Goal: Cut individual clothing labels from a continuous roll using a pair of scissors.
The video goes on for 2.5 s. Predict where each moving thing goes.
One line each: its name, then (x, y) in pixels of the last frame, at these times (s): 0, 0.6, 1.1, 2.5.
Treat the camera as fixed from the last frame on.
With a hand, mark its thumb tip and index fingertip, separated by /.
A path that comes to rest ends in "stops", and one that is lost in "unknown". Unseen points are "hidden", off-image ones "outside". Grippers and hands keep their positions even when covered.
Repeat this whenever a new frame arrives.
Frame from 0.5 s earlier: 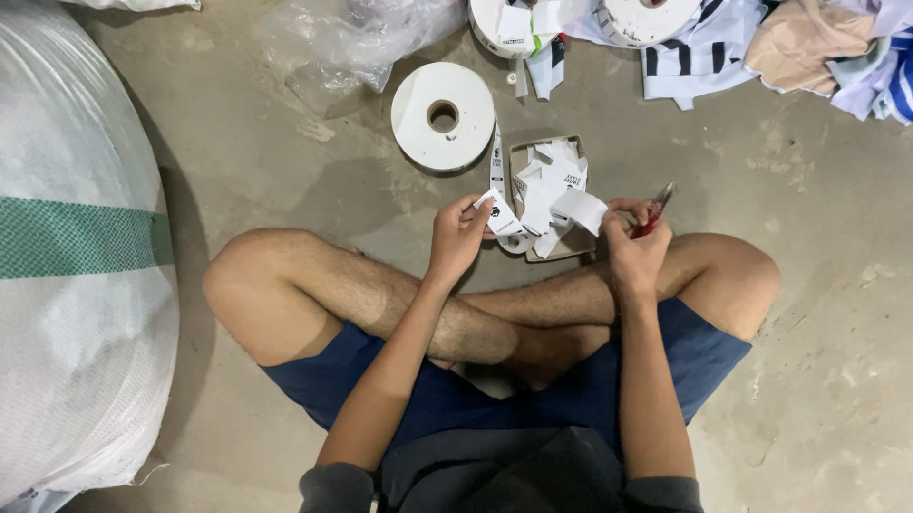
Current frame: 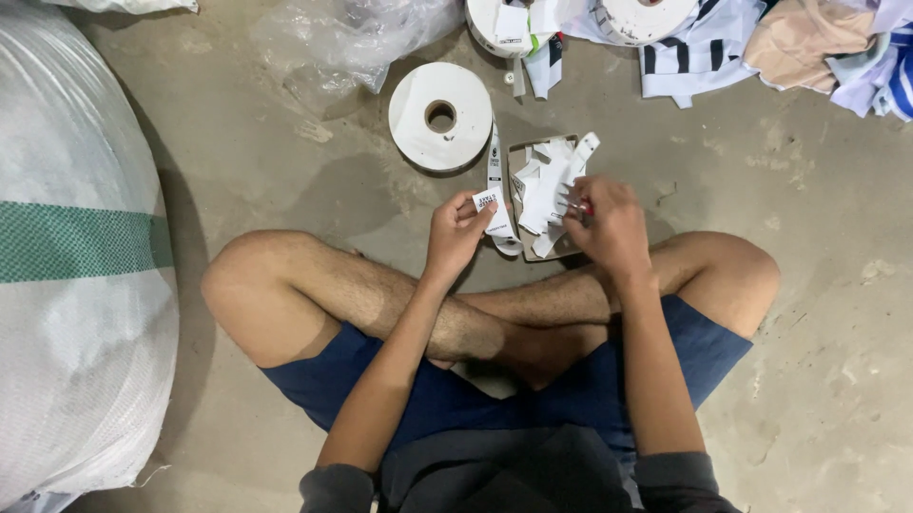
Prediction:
red-handled scissors: (576, 205) (570, 227) (674, 211) (529, 194)
continuous strip of printed white labels: (494, 214) (514, 227) (578, 202) (512, 215)
left hand: (502, 204)/(496, 197) (519, 219)/(518, 216) (523, 235)/(531, 207) (480, 153)/(455, 121)
right hand: (568, 211)/(583, 204) (523, 240)/(561, 247) (600, 191)/(643, 226) (523, 210)/(532, 217)

